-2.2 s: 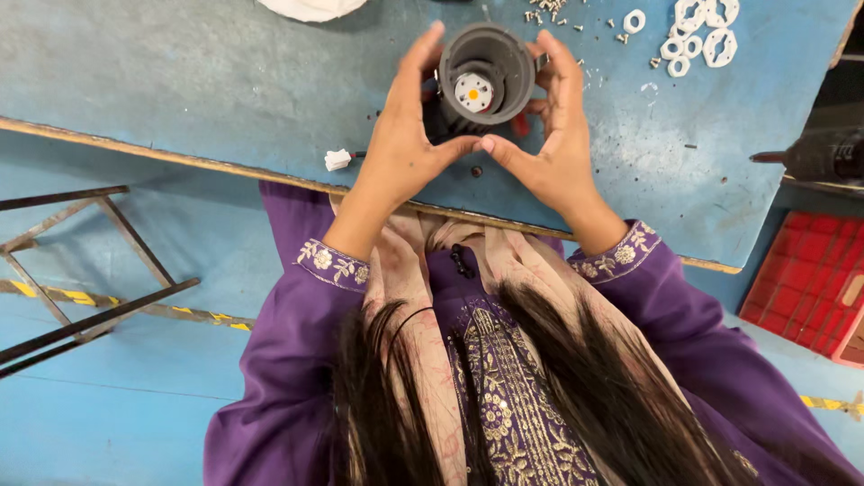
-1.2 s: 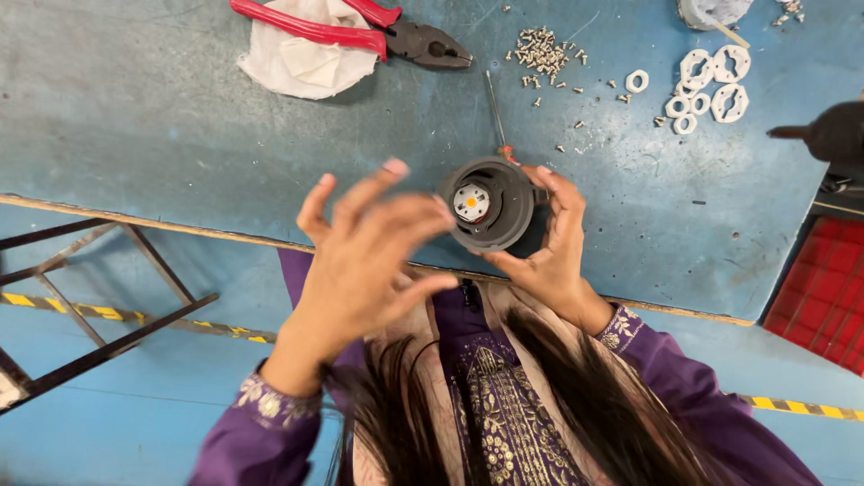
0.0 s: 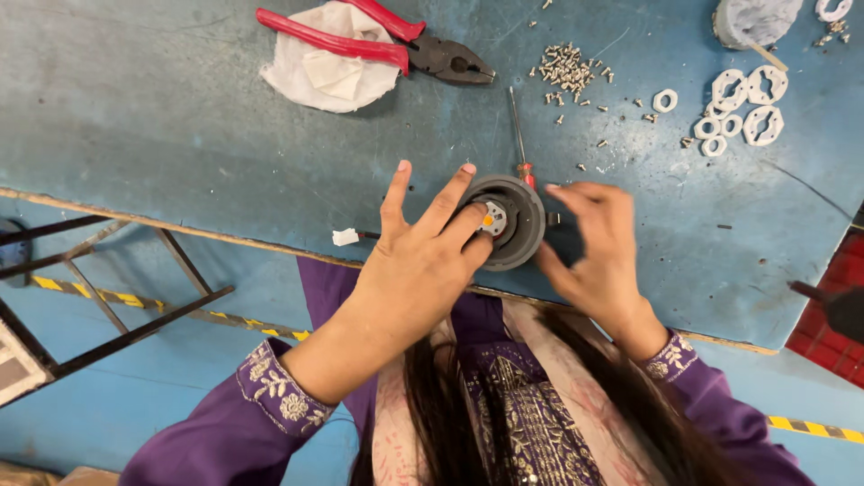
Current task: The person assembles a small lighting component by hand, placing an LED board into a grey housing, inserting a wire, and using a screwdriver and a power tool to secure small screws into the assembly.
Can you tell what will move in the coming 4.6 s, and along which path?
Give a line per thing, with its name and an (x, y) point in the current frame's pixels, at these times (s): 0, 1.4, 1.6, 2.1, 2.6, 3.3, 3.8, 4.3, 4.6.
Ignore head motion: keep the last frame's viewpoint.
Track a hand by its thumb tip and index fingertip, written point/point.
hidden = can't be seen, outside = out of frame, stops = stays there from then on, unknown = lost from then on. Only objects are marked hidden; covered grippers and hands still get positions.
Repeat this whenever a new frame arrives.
red-handled screwdriver: (524, 165) (567, 219) (547, 209) (533, 188) (534, 180) (521, 173) (507, 190) (531, 190) (519, 184)
left hand: (468, 253)/(477, 239) (473, 253)/(472, 237) (454, 265)/(468, 214) (463, 234)/(468, 203) (464, 240)/(472, 216) (466, 254)/(478, 223) (471, 250)/(474, 216) stops
right hand: (543, 242)/(556, 191) (630, 269)/(639, 222) (591, 252)/(609, 215) (563, 235)/(588, 199) (565, 235)/(585, 196) (536, 225)/(560, 183) (521, 215)/(537, 203) (538, 208)/(579, 196) (524, 211)/(550, 196)

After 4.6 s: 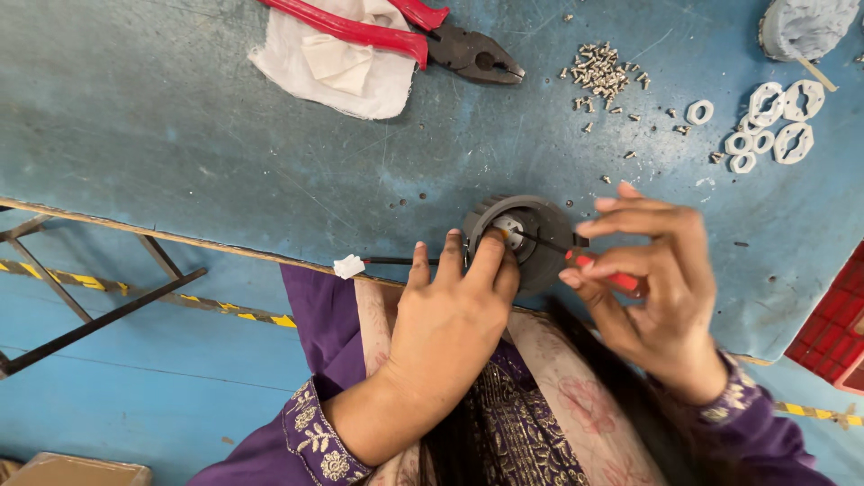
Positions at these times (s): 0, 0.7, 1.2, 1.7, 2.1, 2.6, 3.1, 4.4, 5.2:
red-handled screwdriver: (575, 257) (578, 244) (589, 241) (713, 256) (612, 208) (651, 282) (583, 273) (569, 241) (583, 280)
left hand: (493, 290)/(496, 250) (494, 290)/(495, 255) (486, 292)/(495, 248) (482, 291)/(497, 258) (484, 296)/(493, 265) (478, 292)/(490, 266) stops
right hand: (566, 268)/(603, 263) (576, 245)/(613, 246) (588, 255)/(629, 246) (739, 267)/(781, 278) (612, 214)/(633, 211) (664, 276)/(736, 274) (572, 273)/(615, 277) (575, 218)/(611, 207) (574, 264)/(621, 267)

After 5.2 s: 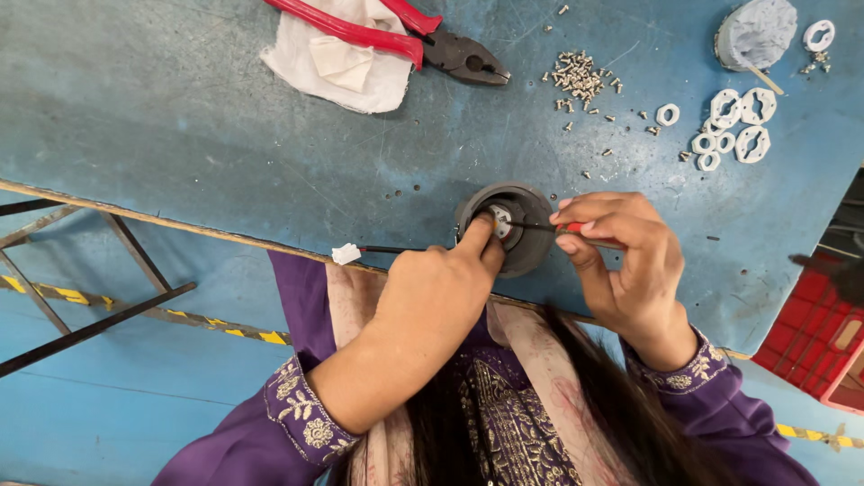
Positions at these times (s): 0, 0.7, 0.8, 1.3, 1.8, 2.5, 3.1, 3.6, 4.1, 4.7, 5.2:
grey round lamp housing with LED and wire: (506, 229) (510, 230) (511, 234) (518, 328) (529, 246) (532, 247) (525, 248) (528, 245) (525, 249) (529, 247) (528, 275)
red-handled screwdriver: (564, 228) (573, 229) (609, 236) (596, 294) (556, 185) (556, 185) (556, 185) (556, 185) (556, 185) (556, 185) (683, 266)
left hand: (468, 270)/(481, 248) (476, 272)/(482, 246) (476, 276)/(485, 252) (484, 359)/(497, 346) (491, 283)/(503, 265) (490, 281)/(505, 263) (479, 290)/(500, 252) (482, 285)/(500, 254) (495, 287)/(510, 250) (497, 286)/(516, 258) (484, 296)/(496, 287)
right hand: (558, 232)/(597, 226) (566, 238)/(609, 227) (609, 248)/(667, 228) (582, 286)/(593, 286) (532, 303)/(547, 262) (540, 279)/(540, 236) (548, 283)/(540, 239) (550, 283)/(539, 232) (542, 275)/(535, 233) (552, 297)/(587, 247) (660, 276)/(674, 256)

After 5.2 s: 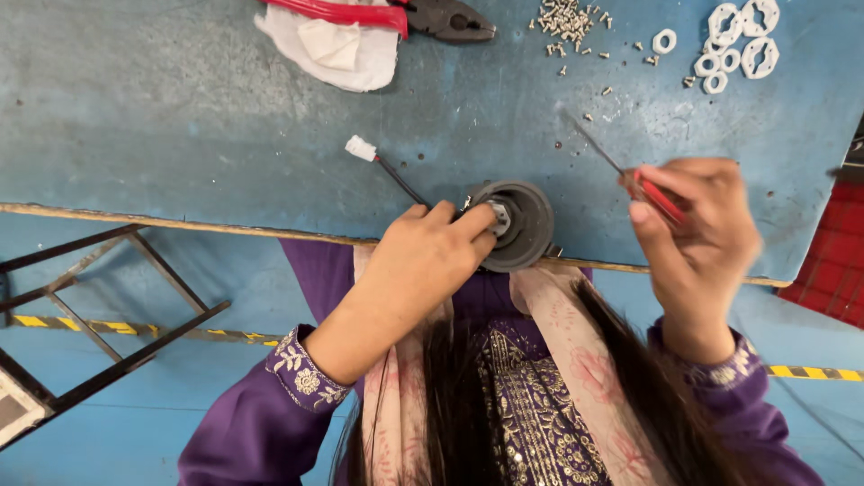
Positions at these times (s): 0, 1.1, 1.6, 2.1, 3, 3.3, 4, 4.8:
grey round lamp housing with LED and wire: (508, 225) (496, 217) (495, 219) (492, 213) (498, 218) stops
red-handled screwdriver: (632, 180) (534, 202) (517, 233) (527, 226) (562, 210) (557, 221) (548, 226) (552, 228)
left hand: (466, 251)/(478, 241) (464, 252)/(472, 234) (463, 252)/(468, 243) (461, 251)/(469, 233) (461, 249)/(472, 226) (462, 253)/(471, 227) (466, 247)/(471, 232) (451, 259)/(467, 222)
right hand: (634, 204)/(646, 180) (542, 206)/(567, 184) (510, 240)/(532, 223) (513, 230)/(543, 223) (560, 221)/(601, 204) (551, 229)/(590, 214) (535, 237)/(572, 221) (545, 240)/(580, 221)

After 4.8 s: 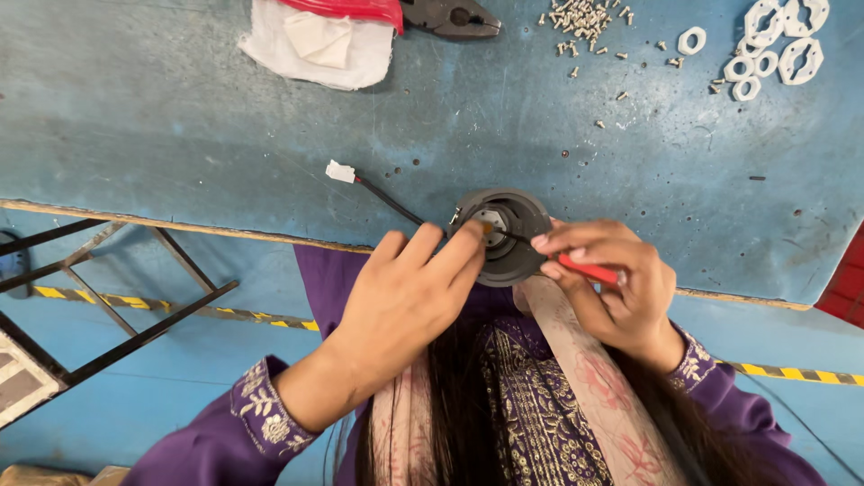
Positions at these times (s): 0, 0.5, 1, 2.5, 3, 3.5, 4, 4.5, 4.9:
red-handled screwdriver: (558, 257) (586, 153) (543, 150) stops
left hand: (449, 281)/(467, 241) (501, 291)/(472, 232) (461, 266)/(462, 257) (471, 273)/(469, 257) (469, 278)/(471, 269) (455, 288)/(469, 255) (461, 272)/(465, 255) (462, 286)/(469, 263) (462, 285)/(462, 267)
right hand: (550, 264)/(589, 249) (573, 174)/(593, 126) (518, 292)/(518, 242) (525, 289)/(504, 240) (532, 296)/(510, 249) (526, 295)/(500, 242) (516, 288)/(507, 248) (516, 291)/(504, 252) (544, 188)/(544, 156)

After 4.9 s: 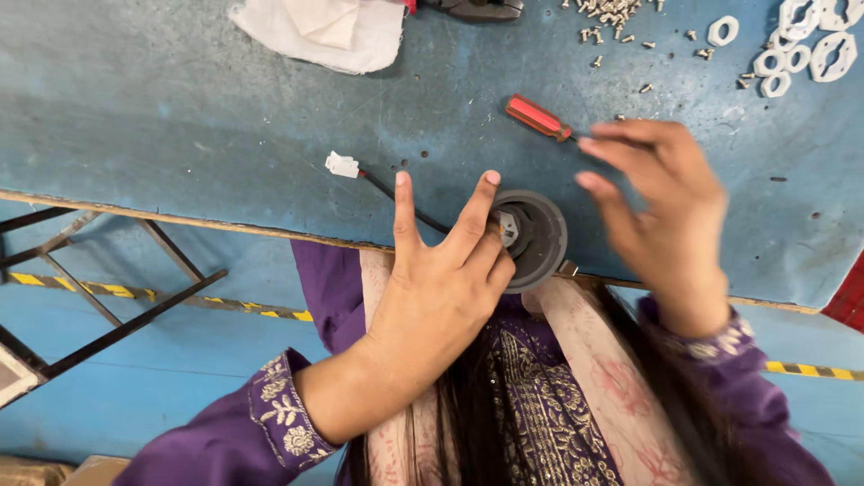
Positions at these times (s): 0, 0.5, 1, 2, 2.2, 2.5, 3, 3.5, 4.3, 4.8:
red-handled screwdriver: (566, 134) (598, 134) (729, 200) (575, 270) (564, 285) (574, 261) (629, 263) (585, 161) (571, 157) (571, 157)
left hand: (487, 278)/(486, 259) (491, 275)/(488, 257) (488, 276)/(487, 257) (491, 275)/(488, 250) (491, 275)/(490, 246) (490, 275)/(487, 250) (487, 273)/(481, 254) (485, 277)/(484, 254) (486, 277)/(485, 257) (475, 265)/(477, 259)
right hand: (580, 178)/(584, 143) (593, 152)/(599, 102) (845, 203)/(741, 221) (560, 312)/(580, 268) (546, 333)/(567, 289) (564, 279)/(577, 258) (656, 305)/(650, 255) (558, 188)/(568, 165) (538, 286)/(517, 232) (539, 283)/(517, 236)

